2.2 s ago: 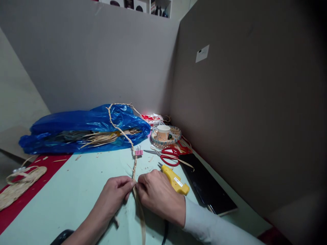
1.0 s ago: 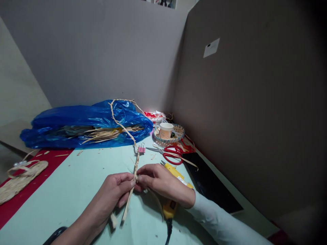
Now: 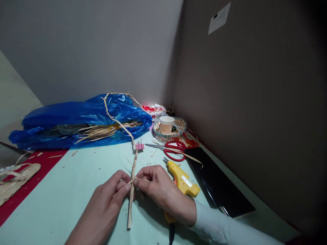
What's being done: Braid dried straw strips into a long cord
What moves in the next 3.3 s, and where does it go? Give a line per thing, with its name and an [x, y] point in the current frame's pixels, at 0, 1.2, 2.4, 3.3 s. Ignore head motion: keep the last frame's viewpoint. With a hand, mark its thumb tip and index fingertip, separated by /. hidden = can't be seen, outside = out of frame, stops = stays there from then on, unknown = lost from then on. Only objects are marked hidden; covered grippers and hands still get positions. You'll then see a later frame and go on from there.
left hand: [135, 181]/[131, 189] [138, 182]/[135, 187] [136, 184]/[134, 189] [109, 174]/[106, 187]
right hand: [135, 183]/[135, 193] [129, 188]/[133, 188] [125, 219]/[129, 210] [139, 145]/[139, 145]

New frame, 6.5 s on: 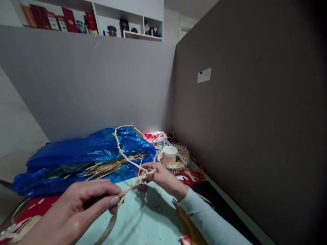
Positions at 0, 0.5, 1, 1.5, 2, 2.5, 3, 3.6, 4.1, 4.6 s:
braided straw cord: [124, 157] [120, 139] [120, 145] [120, 147] [120, 147] [120, 147] [123, 147] [123, 146] [118, 147] [113, 148]
right hand: [143, 178]/[139, 175] [136, 155]/[135, 153] [143, 182]/[139, 179] [144, 180]/[145, 183] [143, 185]/[143, 186] [139, 183]/[142, 182] [143, 185]/[147, 173] [144, 185]/[146, 176] [147, 193]/[147, 202] [143, 196]/[146, 205]

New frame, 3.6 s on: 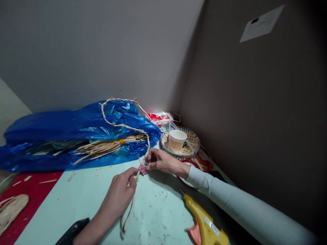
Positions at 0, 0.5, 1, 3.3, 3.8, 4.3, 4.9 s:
braided straw cord: [123, 125] [117, 125] [110, 126] hidden hidden [109, 125] [111, 127]
thin straw strip: [208, 185] [208, 185] [208, 185] [207, 184] [205, 180] [199, 159] [119, 198]
left hand: [136, 178]/[143, 177] [148, 185]/[146, 187] [149, 190]/[146, 189] [202, 183]/[211, 185] [209, 177]/[209, 185] [203, 123]/[203, 120] [152, 153]/[145, 157]
right hand: [147, 169]/[149, 161] [152, 180]/[151, 190] [147, 182]/[150, 192] unknown

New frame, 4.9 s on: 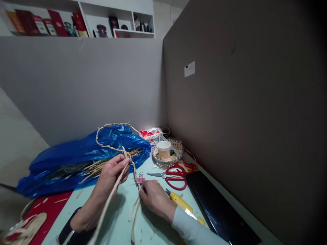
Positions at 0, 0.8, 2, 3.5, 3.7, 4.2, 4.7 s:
thin straw strip: [112, 193] [69, 122] hidden hidden hidden hidden hidden
wide dried husk strip: hidden hidden hidden hidden [102, 168] [82, 162] [79, 173]
left hand: [132, 159]/[130, 163] [88, 141]/[90, 137] [102, 162]/[106, 162] [98, 169]/[95, 167] [96, 170]/[93, 168] [74, 167]/[69, 168] [79, 178]/[75, 183]

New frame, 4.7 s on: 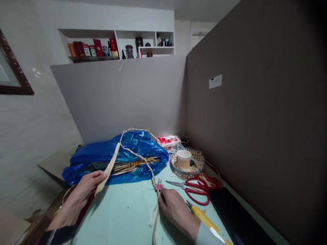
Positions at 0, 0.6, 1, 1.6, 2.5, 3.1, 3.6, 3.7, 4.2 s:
wide dried husk strip: [109, 169] [144, 184] [161, 190] [156, 198] [155, 189] [157, 198] [165, 187] [164, 188] [164, 191]
left hand: [109, 174]/[105, 178] [146, 194]/[141, 193] [166, 201]/[159, 200] [159, 189]/[156, 190] [155, 183]/[151, 189] [156, 190]/[152, 193] [156, 177]/[152, 174] [165, 186]/[160, 180] [163, 184]/[161, 187]
right hand: [161, 196]/[162, 200] [164, 196]/[162, 194] [160, 180]/[160, 180] [158, 183]/[157, 189] [161, 192]/[158, 192] [156, 200]/[156, 196] [160, 182]/[162, 183] [161, 183]/[163, 185] [162, 183]/[163, 187]

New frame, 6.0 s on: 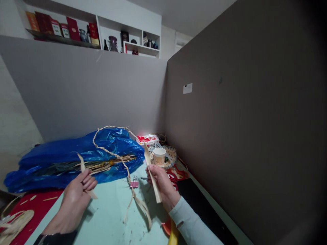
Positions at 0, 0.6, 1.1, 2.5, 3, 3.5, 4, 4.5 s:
wide dried husk strip: [152, 176] [134, 189] [133, 193] [135, 194] [189, 177] [198, 189] stops
narrow dried husk strip: [84, 176] [123, 184] [124, 185] [129, 191] [114, 187] [147, 208] [149, 184] [142, 192]
left hand: [96, 168]/[89, 175] [137, 181]/[132, 184] [137, 184]/[132, 188] [144, 185]/[139, 200] [127, 178]/[130, 185] [161, 214]/[160, 234] [136, 195]/[133, 197] [134, 193]/[130, 198]
right hand: [148, 166]/[149, 171] [136, 179]/[136, 181] [132, 184]/[135, 183] [133, 180]/[133, 187] [177, 173]/[185, 176] [140, 180]/[137, 192] [142, 186]/[146, 192] [142, 194]/[142, 198]

